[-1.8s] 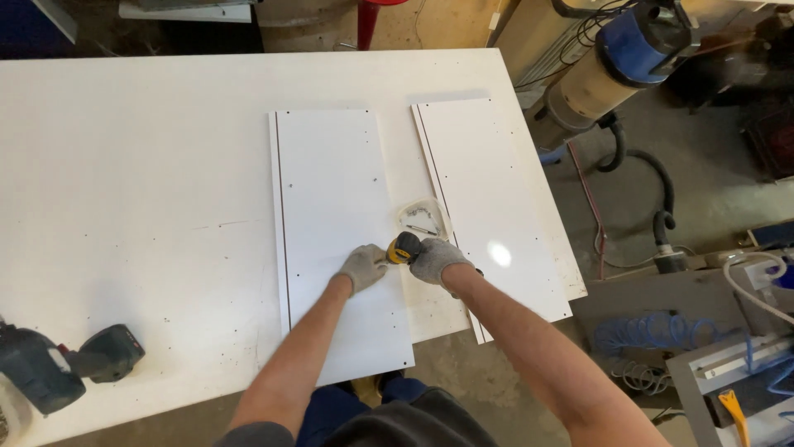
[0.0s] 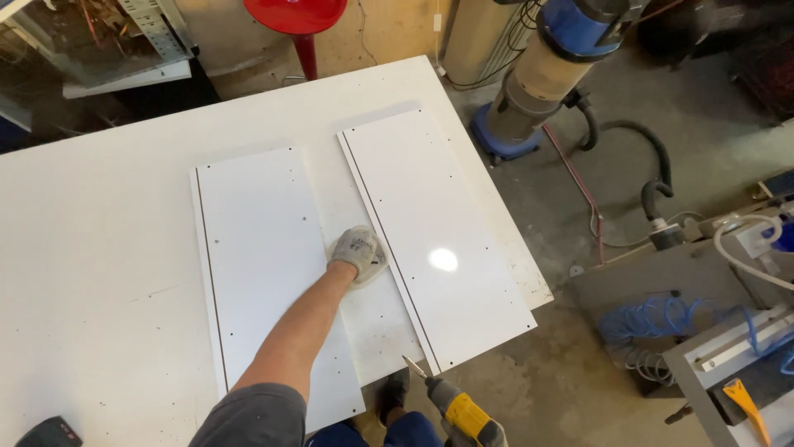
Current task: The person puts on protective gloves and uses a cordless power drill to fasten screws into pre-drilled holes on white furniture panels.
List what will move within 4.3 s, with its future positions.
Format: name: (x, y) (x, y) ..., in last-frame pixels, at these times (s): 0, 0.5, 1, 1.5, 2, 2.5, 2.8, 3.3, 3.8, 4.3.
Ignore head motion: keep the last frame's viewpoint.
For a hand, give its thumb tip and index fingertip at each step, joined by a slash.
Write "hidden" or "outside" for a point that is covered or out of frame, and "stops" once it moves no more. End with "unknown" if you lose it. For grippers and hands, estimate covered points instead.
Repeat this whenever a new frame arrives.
yellow and black cordless drill: hidden (423, 336) (358, 329) (322, 364) (260, 394) (193, 346) (183, 339) (184, 337) (180, 340) (186, 336)
small silver screw: hidden (294, 312) (196, 375) (166, 401) (180, 403) hidden hidden hidden hidden hidden
left hand: (370, 239)/(369, 248) (299, 310)/(303, 307) (209, 366)/(218, 361) (188, 386)/(197, 381) (207, 390)/(214, 386) (242, 337)/(241, 325) (241, 333)/(239, 316) (240, 333)/(240, 315) (241, 330)/(239, 321) (252, 322)/(250, 321)

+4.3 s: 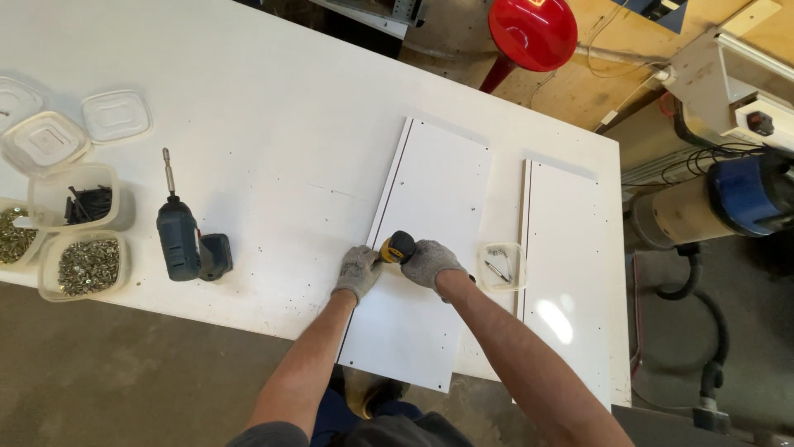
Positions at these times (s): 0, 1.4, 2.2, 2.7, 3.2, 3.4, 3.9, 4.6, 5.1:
yellow and black cordless drill: (398, 248) (411, 250) (410, 249) (424, 280) (525, 415) (551, 444) outside (622, 422) (602, 373)
white grooved furniture panel: (419, 240) (419, 240) (419, 240) (419, 240) (430, 247) (422, 259) stops
left hand: (383, 264)/(379, 261) (421, 231)/(421, 239) (418, 228)/(419, 237) (409, 242)/(411, 244) (420, 359)/(419, 311) (388, 440)/(405, 394) (483, 383)/(469, 391) (513, 270)/(517, 276) (542, 291)/(540, 291)
right hand: (405, 267)/(412, 276) (406, 266)/(415, 269) (408, 265)/(417, 269) (419, 299)/(425, 297) (502, 421)/(510, 424) outside outside (601, 419)/(609, 419) (608, 376)/(597, 372)

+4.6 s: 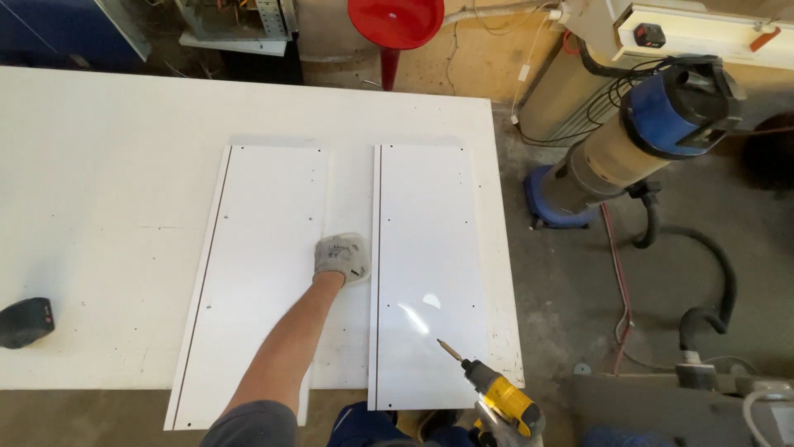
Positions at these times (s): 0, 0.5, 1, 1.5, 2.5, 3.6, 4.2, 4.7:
yellow and black cordless drill: (506, 400) (489, 348) (515, 327) (541, 321) (533, 329) (534, 304) (487, 195) (484, 193)
small silver screw: hidden hidden (444, 282) (455, 270) (456, 288) (458, 271) hidden hidden
left hand: (346, 260)/(352, 265) (369, 276)/(373, 276) (441, 280)/(437, 277) (454, 276)/(454, 269) (453, 293)/(456, 288) (453, 271)/(456, 277) (462, 225)/(462, 216) (454, 228)/(459, 220)
right hand: (481, 401)/(494, 399) (494, 350)/(488, 348) (493, 339)/(504, 336) (514, 331)/(518, 324) (526, 337)/(524, 324) (539, 301)/(527, 295) (491, 211)/(496, 216) (490, 210)/(493, 215)

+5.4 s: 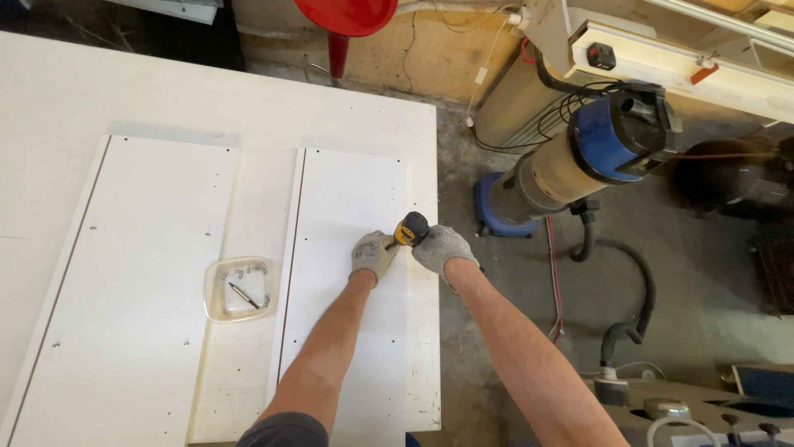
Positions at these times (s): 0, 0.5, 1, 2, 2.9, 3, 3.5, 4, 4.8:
yellow and black cordless drill: (412, 230) (409, 230) (412, 230) (423, 234) (423, 241) (429, 246) (436, 360) (424, 379) (411, 372)
left hand: (398, 247)/(396, 242) (399, 246)/(395, 246) (399, 247)/(395, 247) (433, 213)/(433, 221) (433, 220)/(434, 222) (431, 235)/(430, 226) (238, 289)/(241, 292) (239, 286)/(245, 280) (276, 295)/(277, 290)
right hand: (417, 249)/(422, 254) (418, 245)/(422, 253) (420, 246)/(424, 255) (418, 252)/(426, 254) (416, 257)/(424, 257) (419, 263)/(426, 263) (414, 370)/(426, 367) (403, 393)/(416, 386) (411, 372)/(412, 367)

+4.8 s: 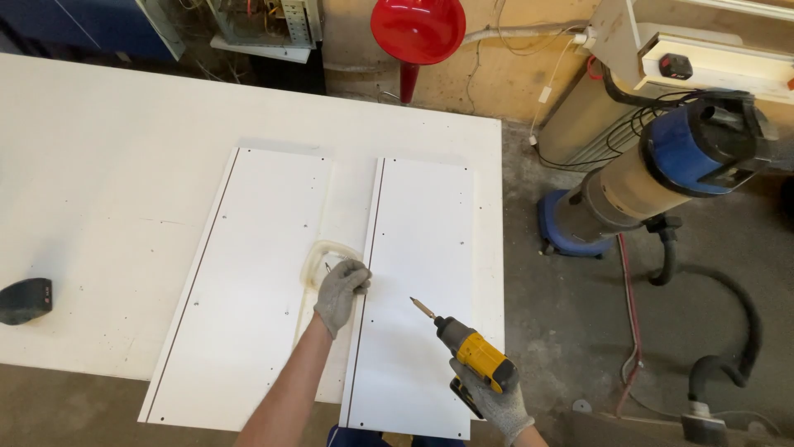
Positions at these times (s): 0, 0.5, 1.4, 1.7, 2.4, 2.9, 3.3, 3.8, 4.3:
yellow and black cordless drill: (479, 355) (492, 359) (483, 351) (481, 325) (483, 326) (485, 328) (483, 328) (483, 326) (491, 330)
small silver screw: hidden (397, 300) (429, 317) hidden hidden hidden hidden hidden hidden
left hand: (364, 273)/(363, 270) (391, 304)/(389, 295) (431, 323)/(434, 323) (457, 331)/(462, 327) (457, 327)/(461, 326) (464, 333)/(459, 327) (463, 333)/(458, 329) (473, 316)/(484, 308) (509, 312)/(506, 315)
right hand: (479, 353)/(479, 351) (469, 363)/(478, 361) (475, 369)/(485, 366) (479, 348)/(485, 348) (488, 345)/(491, 353) (492, 345)/(493, 356) (490, 345)/(492, 353) (491, 343)/(494, 351) (493, 343)/(498, 349)

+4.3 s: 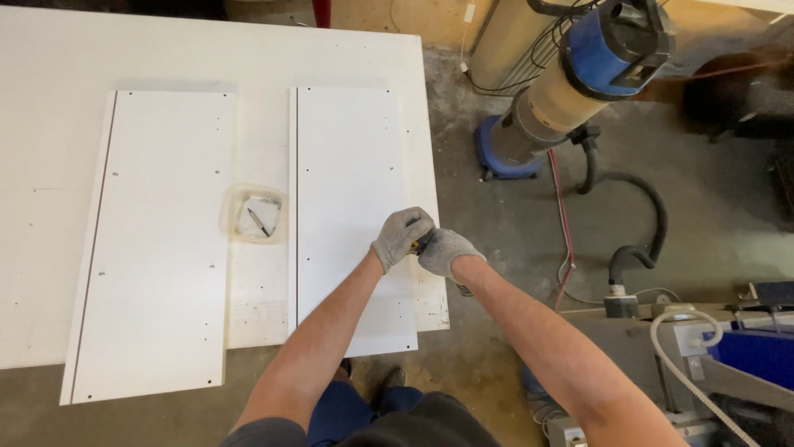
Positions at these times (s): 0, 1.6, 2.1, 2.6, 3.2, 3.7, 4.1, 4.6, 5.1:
yellow and black cordless drill: (422, 242) (416, 296) (383, 258) (388, 244) (416, 229) (422, 234) (440, 240) (400, 224) (328, 159)
small silver screw: hidden hidden (290, 209) (286, 196) (300, 218) (311, 221) (302, 208) (310, 216) hidden
left hand: (436, 221)/(435, 226) (254, 202)/(257, 209) (274, 195)/(279, 184) (278, 190)/(279, 195) (296, 226)/(299, 219) (307, 224)/(313, 221) (288, 212)/(300, 203) (304, 218)/(312, 216) (328, 183)/(326, 180)
right hand: (424, 253)/(431, 260) (427, 305)/(408, 306) (362, 268)/(374, 258) (370, 258)/(376, 243) (391, 251)/(404, 251) (439, 225)/(406, 243) (446, 244)/(420, 252) (387, 244)/(383, 225) (332, 183)/(346, 184)

